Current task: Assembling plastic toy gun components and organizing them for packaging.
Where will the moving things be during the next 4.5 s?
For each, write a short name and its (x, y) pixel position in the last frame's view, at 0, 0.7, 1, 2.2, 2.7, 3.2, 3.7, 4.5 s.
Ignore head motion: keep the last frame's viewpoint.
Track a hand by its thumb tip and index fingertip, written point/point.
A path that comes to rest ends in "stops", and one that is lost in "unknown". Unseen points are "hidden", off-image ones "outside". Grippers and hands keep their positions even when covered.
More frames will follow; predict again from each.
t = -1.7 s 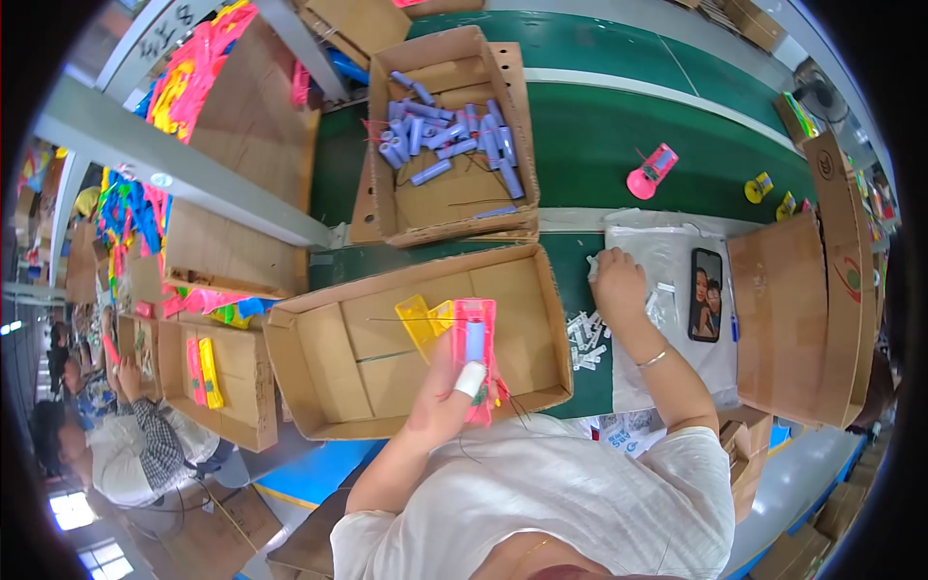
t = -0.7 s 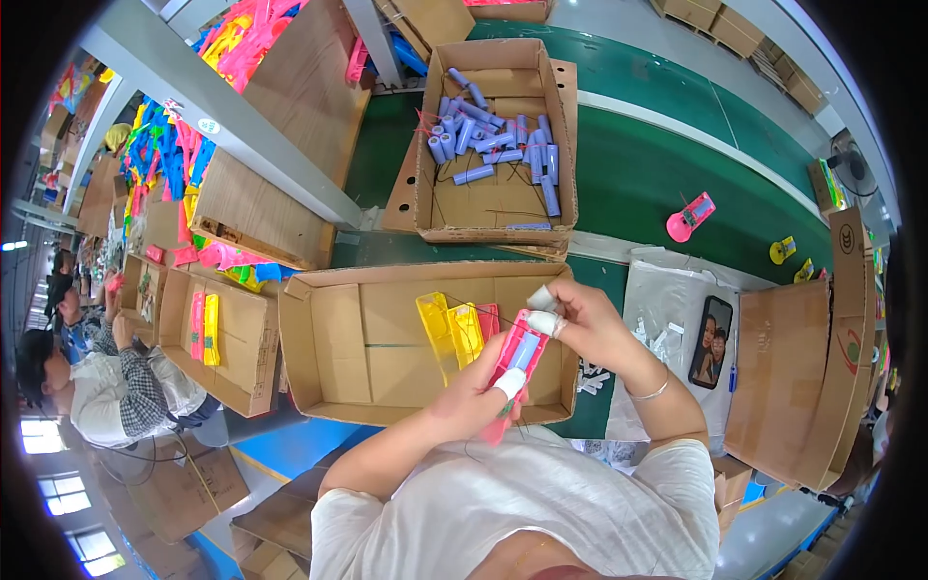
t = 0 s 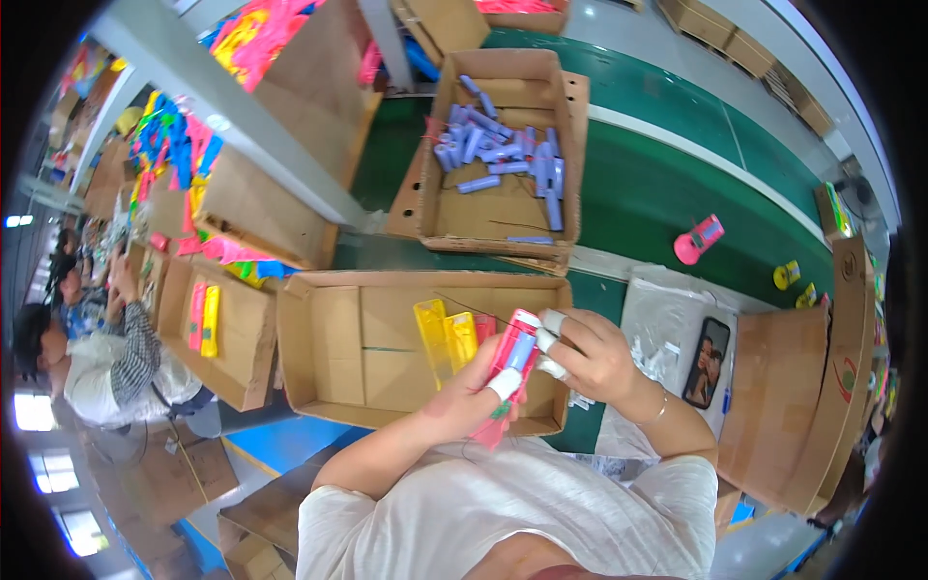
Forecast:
pink plastic toy shell: (509, 370) (520, 363) (655, 224) (676, 237) stops
yellow plastic toy shell: (434, 339) (434, 339) (445, 341) (434, 303) (437, 305) (446, 303) (467, 319) (489, 352)
purple battery with wires: (519, 352) (533, 364) (666, 214) (687, 229) stops
purple battery with wires: hidden hidden hidden hidden hidden (462, 139) (463, 301) (494, 329)
left hand: (518, 377)/(525, 341) (535, 367)/(536, 311) (452, 357)/(430, 329) (455, 322)/(438, 272) (446, 307)/(439, 279) (455, 323)/(443, 275) (468, 354)/(461, 288) (482, 346)/(485, 316)
right hand: (547, 364)/(547, 339) (561, 313)/(550, 294) (682, 195)/(681, 189) (459, 318)/(467, 304) (461, 271)/(460, 259) (465, 164)/(470, 136) (489, 360)/(481, 341) (545, 353)/(557, 346)

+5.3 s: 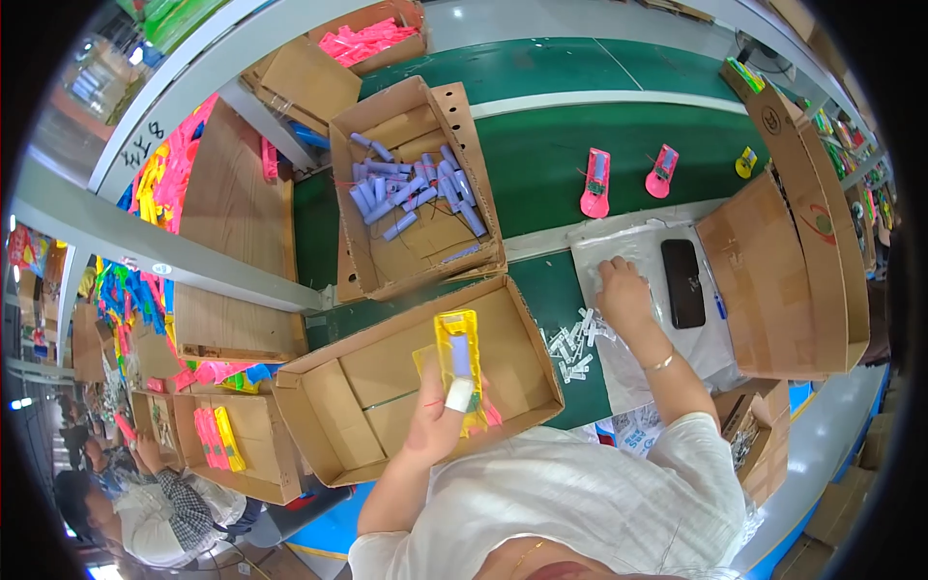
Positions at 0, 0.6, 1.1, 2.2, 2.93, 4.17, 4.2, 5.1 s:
yellow plastic toy shell: (461, 370) (478, 357) (521, 263) (556, 191) stops
pink plastic toy shell: (490, 410) (490, 410) (490, 410) (490, 410) (468, 406) (416, 355) stops
purple battery with wires: (460, 355) (482, 352) (525, 245) (560, 175) stops
left hand: (468, 385)/(456, 343) (489, 384)/(466, 337) (489, 361)/(459, 304) (503, 534)/(563, 513) (406, 367)/(399, 348) (453, 380)/(416, 323) (454, 380)/(419, 324) (436, 362)/(413, 337)
right hand: (601, 290)/(601, 275) (498, 324)/(503, 310) (552, 202)/(530, 183) (465, 367)/(430, 373) (467, 363)/(446, 366) (444, 340)/(439, 341) (445, 337)/(440, 338) (406, 252)/(403, 241)

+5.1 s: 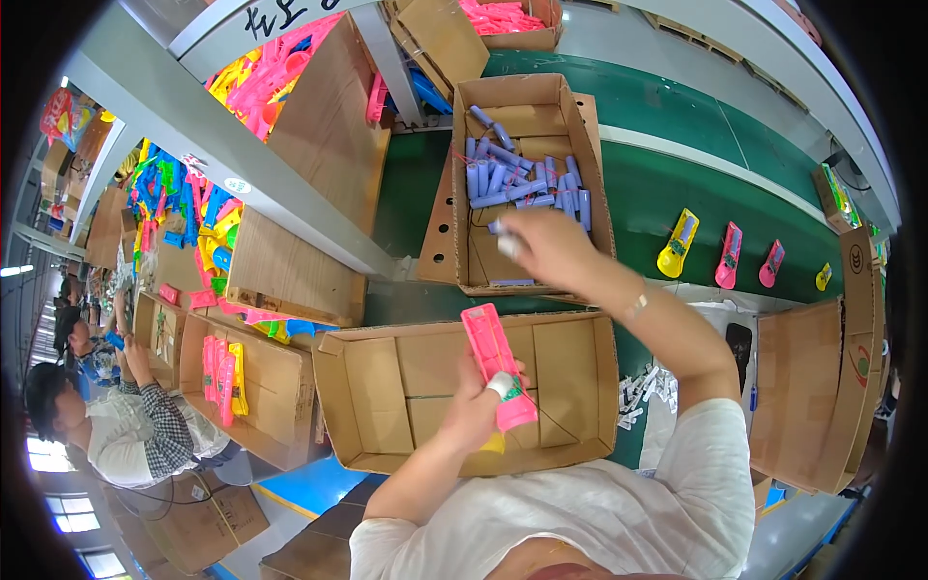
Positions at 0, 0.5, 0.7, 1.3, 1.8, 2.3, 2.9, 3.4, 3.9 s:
pink plastic toy shell: (499, 367) (468, 382) (476, 402) (576, 411) (568, 407) (587, 404) (576, 416) (570, 424) (568, 426)
purple battery with wires: hidden (501, 212) (505, 329) (540, 374) (534, 380) (557, 391) stops
small white plastic strip: hidden hidden hidden hidden hidden (632, 359) (563, 360) (559, 358) (553, 358)
left hand: (506, 374)/(486, 340) (512, 386)/(491, 335) (525, 389)/(503, 335) (529, 403)/(518, 355) (515, 396)/(515, 372) (546, 412)/(544, 374) (552, 416)/(549, 386) stops
right hand: (510, 252)/(509, 240) (522, 224)/(522, 209) (536, 351)/(539, 336) (553, 408)/(555, 389) (690, 366)/(687, 349) (634, 371)/(641, 358) (574, 371)/(583, 356) (575, 369)/(585, 346) (569, 396)/(576, 378)

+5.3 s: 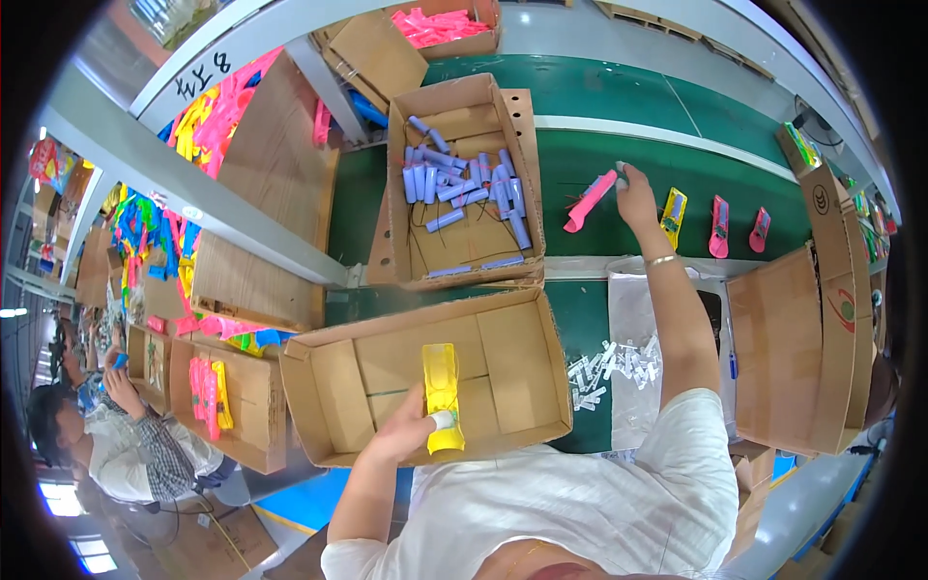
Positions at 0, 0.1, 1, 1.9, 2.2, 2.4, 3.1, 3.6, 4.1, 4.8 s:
pink plastic toy shell: (590, 202) (637, 219) stops
yellow plastic toy shell: (442, 397) (448, 381) (452, 357) (459, 356) (460, 357) (466, 362) stops
purple battery with wires: (597, 193) (600, 194) (624, 205) stops
purple battery with wires: hidden hidden hidden hidden hidden hidden hidden (486, 296) (494, 340) (473, 337)
left hand: (452, 414)/(450, 387) (462, 404)/(455, 365) (459, 358)/(464, 335) (473, 365)/(458, 322) (471, 369)/(460, 321) (475, 377)/(464, 325) (474, 374)/(461, 321) (483, 380)/(463, 320) stops
right hand: (617, 180)/(618, 165) (596, 206)/(592, 190) (476, 386)/(480, 373) (490, 208)/(484, 196) (504, 225)/(498, 214) (506, 219)/(502, 209) (504, 238)/(499, 228) (510, 297)/(515, 265) (499, 360)/(524, 344) (496, 381)/(485, 365)

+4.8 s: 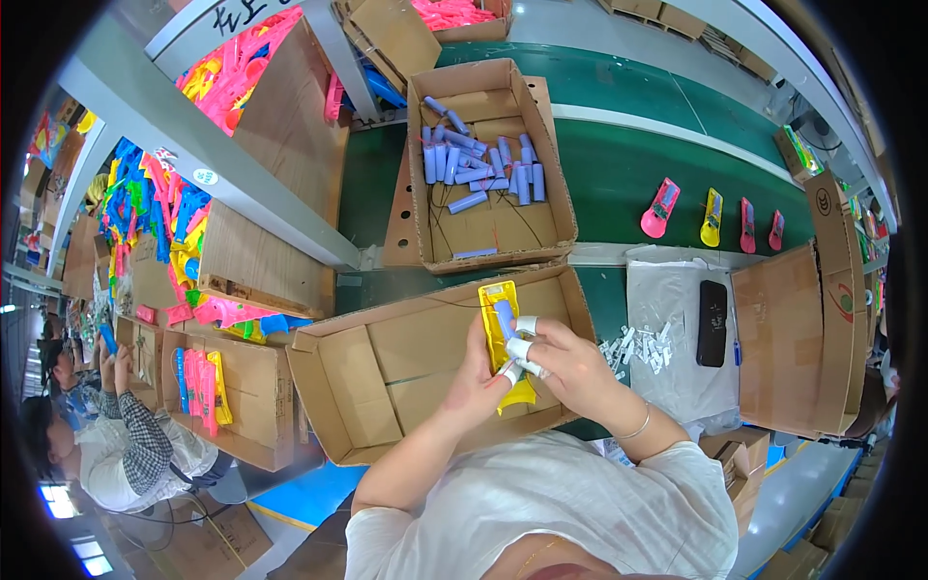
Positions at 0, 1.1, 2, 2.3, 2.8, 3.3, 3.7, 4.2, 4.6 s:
yellow plastic toy shell: (506, 344) (503, 352) (534, 357) (538, 361) (539, 357) (506, 350) (502, 368) (517, 375) (523, 374)
purple battery with wires: (506, 320) (502, 326) (540, 352) (544, 355) (543, 359) (522, 356) (506, 354) (522, 366) (529, 370)
small white plastic strip: hidden hidden (543, 322) (548, 325) (551, 332) (544, 342) (544, 344) (532, 338) (533, 340)
left hand: (512, 372)/(490, 306) (494, 345)/(485, 314) (537, 379)/(524, 333) (541, 383)/(531, 337) (535, 383)/(524, 329) (495, 374)/(515, 323) (505, 377)/(493, 335) (522, 391)/(513, 344) (525, 398)/(514, 348)
right hand: (529, 365)/(520, 349) (651, 342)/(646, 330) (563, 338)/(563, 321) (562, 330)/(567, 314) (564, 337)/(571, 327) (559, 335)/(547, 311) (554, 346)/(542, 324) (547, 348)/(546, 332) (549, 352)/(549, 333)

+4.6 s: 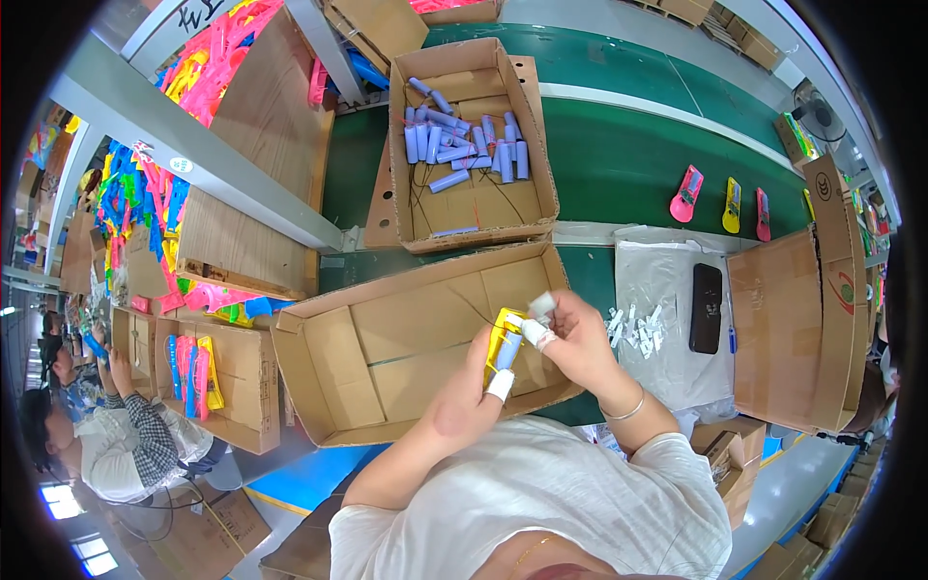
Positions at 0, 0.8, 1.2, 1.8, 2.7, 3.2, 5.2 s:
yellow plastic toy shell: (502, 355) (634, 175) (617, 187) (631, 190) stops
purple battery with wires: (508, 351) (653, 163) (630, 180) (637, 182) (649, 185) stops
bunch of pink, blue and yellow toy shells: (193, 376) (193, 376) (193, 376) (193, 376) (189, 380) (211, 363) (494, 353)
left hand: (506, 380)/(496, 328) (341, 543)/(355, 453) outside/(298, 579) outside (172, 364)/(166, 354) (195, 353)/(188, 361) (518, 426)/(501, 372)
right hand: (531, 333)/(531, 314) (670, 165)/(664, 150) (641, 167)/(649, 151) (583, 200)/(590, 158) (387, 396)/(357, 363) (230, 392)/(246, 361) (565, 323)/(535, 296)

